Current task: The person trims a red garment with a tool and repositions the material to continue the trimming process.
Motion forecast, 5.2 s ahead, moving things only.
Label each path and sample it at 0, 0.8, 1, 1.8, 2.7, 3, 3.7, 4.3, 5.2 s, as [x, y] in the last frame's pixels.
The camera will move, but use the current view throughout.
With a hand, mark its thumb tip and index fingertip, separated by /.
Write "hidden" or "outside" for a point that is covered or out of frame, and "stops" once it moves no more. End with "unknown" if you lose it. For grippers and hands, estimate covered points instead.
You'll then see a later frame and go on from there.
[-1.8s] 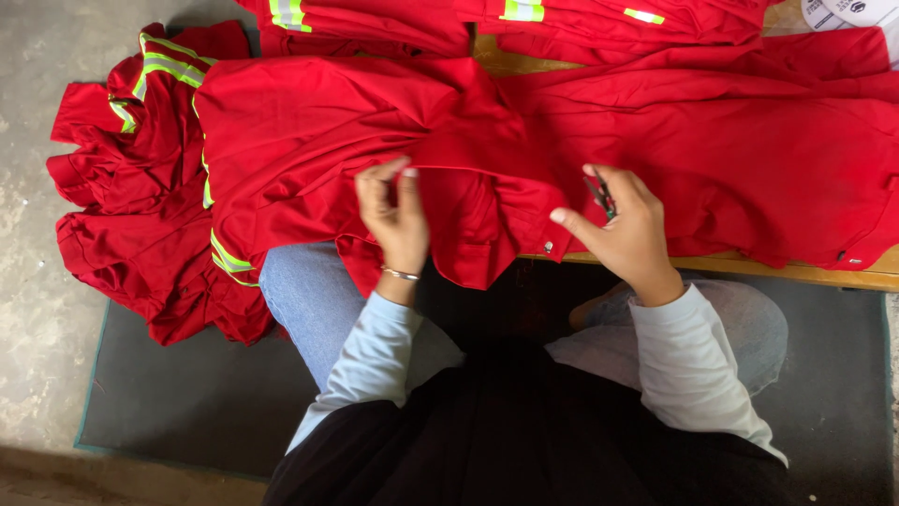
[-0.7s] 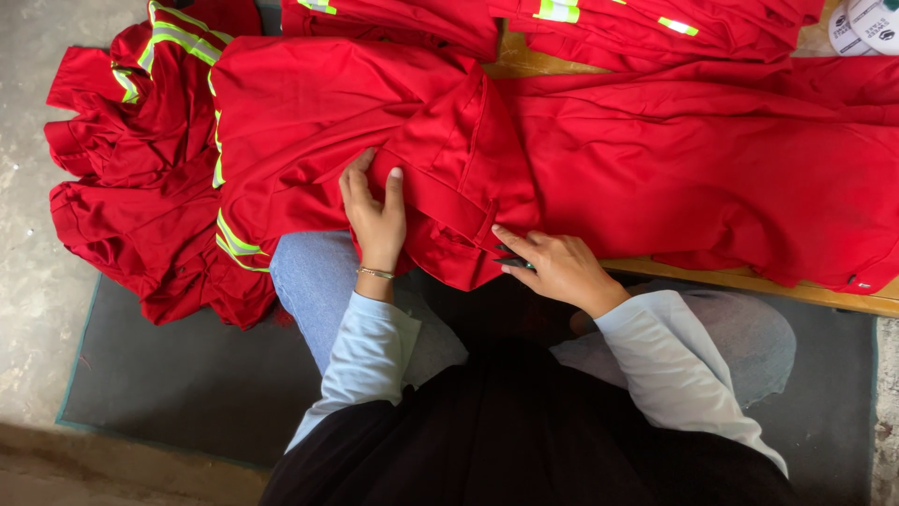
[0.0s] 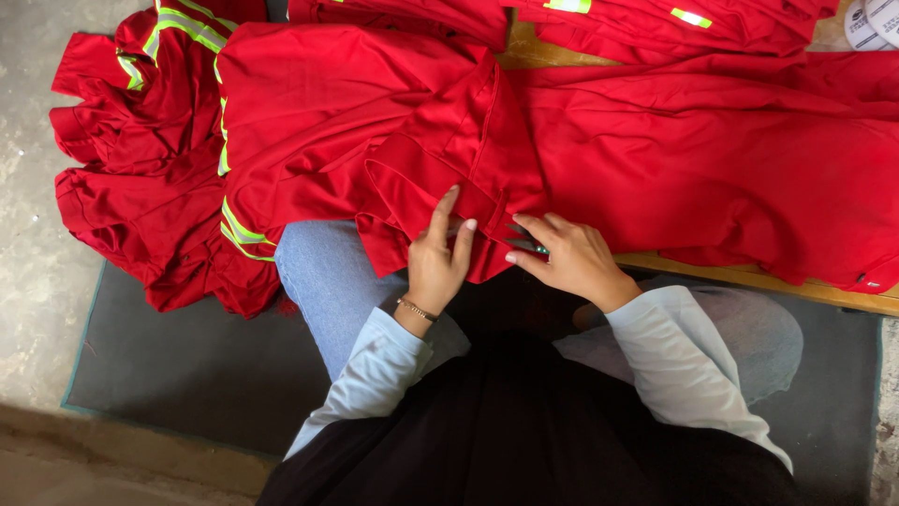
red trousers with reflective stripes: [382, 135] [385, 133] [385, 132] [386, 131] [396, 138] [400, 135] [401, 130] [404, 124] [408, 121]
thread snips: [528, 242] [520, 236] [520, 235] [549, 232] [591, 215] [610, 207] [611, 207] [563, 253] [560, 243]
left hand: [471, 225]/[456, 189] [495, 222]/[489, 209] [495, 222]/[489, 210] [490, 213]/[492, 203] [517, 210]/[501, 189] [533, 230]/[533, 208] [549, 236]/[554, 243] [535, 247]/[545, 252] [536, 245]/[545, 251]
right hand: [510, 258]/[511, 217] [516, 245]/[520, 228] [517, 244]/[521, 228] [517, 251]/[533, 204] [564, 198]/[574, 213] [591, 184]/[600, 203] [588, 183]/[596, 198] [575, 268]/[566, 256] [564, 243]/[563, 253]

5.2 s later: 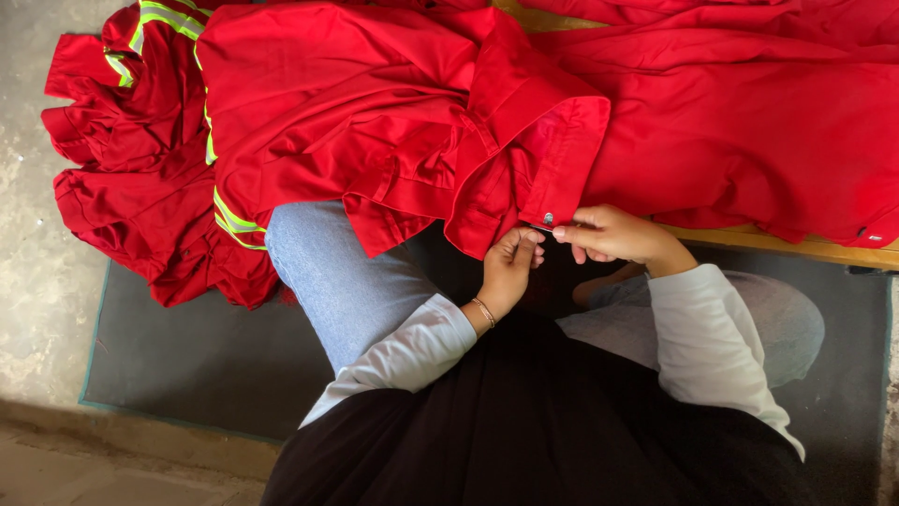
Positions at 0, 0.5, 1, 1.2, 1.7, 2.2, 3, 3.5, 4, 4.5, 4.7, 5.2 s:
red trousers with reflective stripes: [391, 115] [392, 115] [393, 112] [395, 115] [388, 119] [368, 122] stops
thread snips: [553, 232] [550, 225] [590, 220] [593, 197] [540, 193] [549, 172] [513, 204] [516, 203] stops
left hand: [530, 235]/[540, 240] [532, 235]/[542, 242] [558, 276]/[559, 265] [555, 247]/[544, 216] [546, 214]/[519, 191] [465, 181]/[464, 185] [472, 183]/[472, 180] stops
right hand: [556, 232]/[557, 242] [554, 230]/[553, 237] [580, 234]/[579, 240] [568, 209]/[578, 209] [527, 198]/[539, 200] [530, 174]/[532, 150] [508, 210]/[509, 193] stops

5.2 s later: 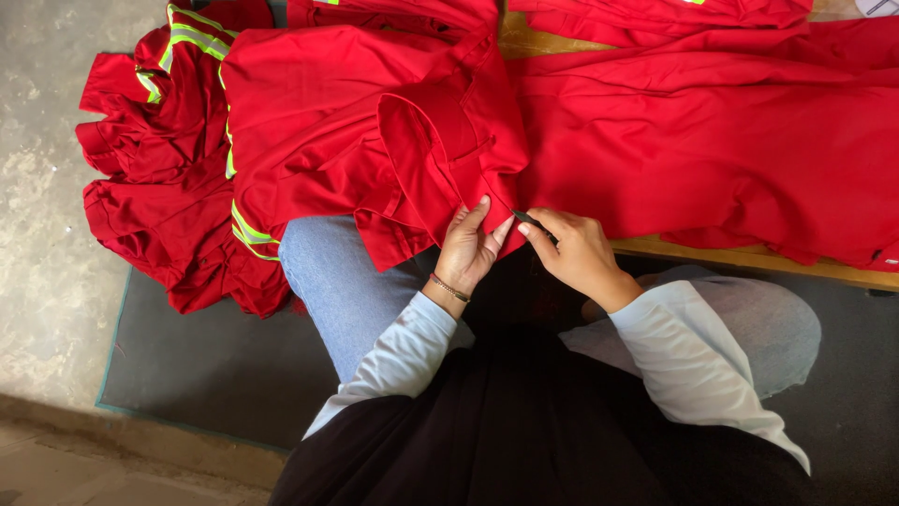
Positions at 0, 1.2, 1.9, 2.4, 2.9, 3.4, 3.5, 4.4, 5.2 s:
thread snips: [530, 221] [540, 224] [525, 218] [524, 219] [541, 222] [538, 223] [537, 223] [599, 203] [594, 202]
left hand: [486, 197]/[486, 194] [511, 210]/[501, 204] [506, 209]/[501, 205] [506, 208]/[502, 206] [512, 210]/[500, 201] [511, 212]/[498, 203] [511, 211]/[498, 202] [529, 202]/[542, 199] [548, 224]/[530, 199]
right hand: [522, 225]/[523, 213] [522, 232]/[536, 204] [525, 228]/[529, 210] [524, 227]/[527, 212] [533, 227]/[534, 213] [530, 228]/[532, 215] [531, 228]/[533, 215] [575, 200]/[581, 201] [560, 191]/[574, 202]

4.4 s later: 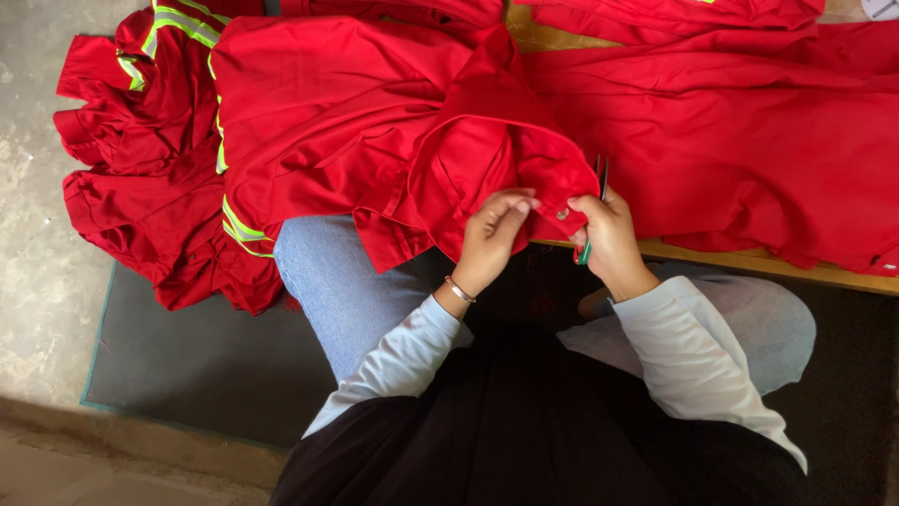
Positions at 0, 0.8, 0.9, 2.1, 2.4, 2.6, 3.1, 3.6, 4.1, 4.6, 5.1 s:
red trousers with reflective stripes: [386, 132] [386, 131] [388, 132] [385, 128] [381, 129] [383, 134] [397, 133] [431, 120] [432, 122] [436, 118] [426, 117]
thread snips: [596, 204] [591, 203] [595, 200] [617, 176] [620, 172] [612, 175] [610, 190] [649, 160] [653, 147] [636, 159] [634, 162]
left hand: [525, 203]/[538, 200] [544, 225]/[526, 199] [540, 233]/[525, 209] [463, 213]/[413, 174] [505, 213]/[487, 176] [560, 253]/[563, 209] [479, 227]/[494, 220] [429, 213]/[419, 188] [430, 212]/[420, 209] [422, 206]/[416, 172] [484, 115]/[484, 104]
right hand: [571, 200]/[578, 202] [557, 192]/[570, 203] [562, 186]/[576, 200] [585, 170]/[593, 167] [600, 170]/[597, 161] [601, 184]/[599, 153] [587, 171]/[599, 180] [628, 159]/[646, 146] [631, 148]/[643, 139] [612, 163]/[620, 159] [604, 164]/[608, 166]

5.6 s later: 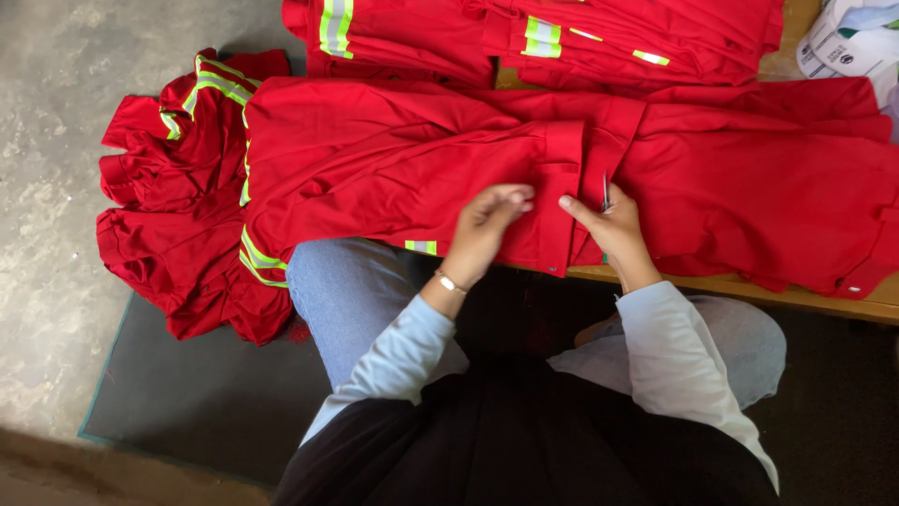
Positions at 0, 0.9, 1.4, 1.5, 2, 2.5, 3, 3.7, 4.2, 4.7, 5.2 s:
red trousers with reflective stripes: [421, 169] [554, 118] [569, 140] [570, 141] [582, 160] [580, 177] [640, 180] [638, 198] [646, 209] [645, 204] [639, 198]
thread snips: [607, 200] outside [893, 161] [892, 163] [870, 192] [660, 222] [783, 207] [651, 219] [548, 234] [522, 254] [526, 242]
left hand: [518, 197]/[525, 186] [242, 181]/[270, 143] [314, 165]/[300, 176] [314, 164]/[298, 177] [288, 153]/[278, 157] [287, 159]/[256, 166] [339, 165]/[324, 160] [449, 179]/[442, 165] [510, 234]/[527, 215] [490, 245]/[504, 211] [489, 245]/[488, 218]
right hand: [559, 198]/[577, 184] [832, 113]/[856, 102] unknown

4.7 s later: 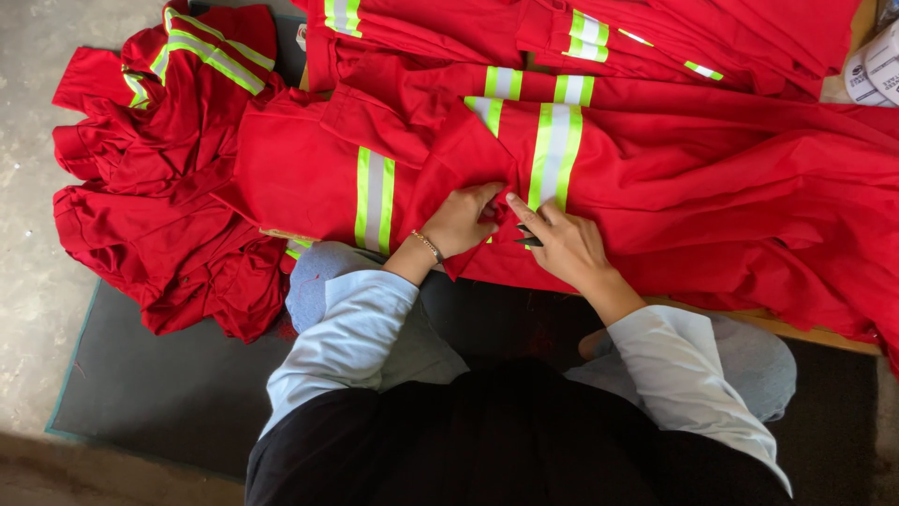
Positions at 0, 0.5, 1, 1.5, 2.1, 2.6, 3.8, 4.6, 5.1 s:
red trousers with reflective stripes: [660, 190] [652, 182] [648, 178] [646, 178] [644, 180] [652, 181] stops
thread snips: [530, 236] [531, 223] [534, 220] [515, 211] [506, 212] stops
left hand: [493, 224]/[509, 189] [491, 224]/[491, 195] [486, 209]/[482, 209] [493, 206]/[486, 203] [485, 204]/[482, 205] [483, 214]/[481, 208] [482, 214]/[476, 206] [477, 212]/[476, 206] [476, 204]/[473, 203]
right hand: [531, 230]/[509, 205] [536, 223]/[524, 206] [529, 234]/[519, 201] [513, 224]/[519, 200] [510, 224]/[518, 212] stops

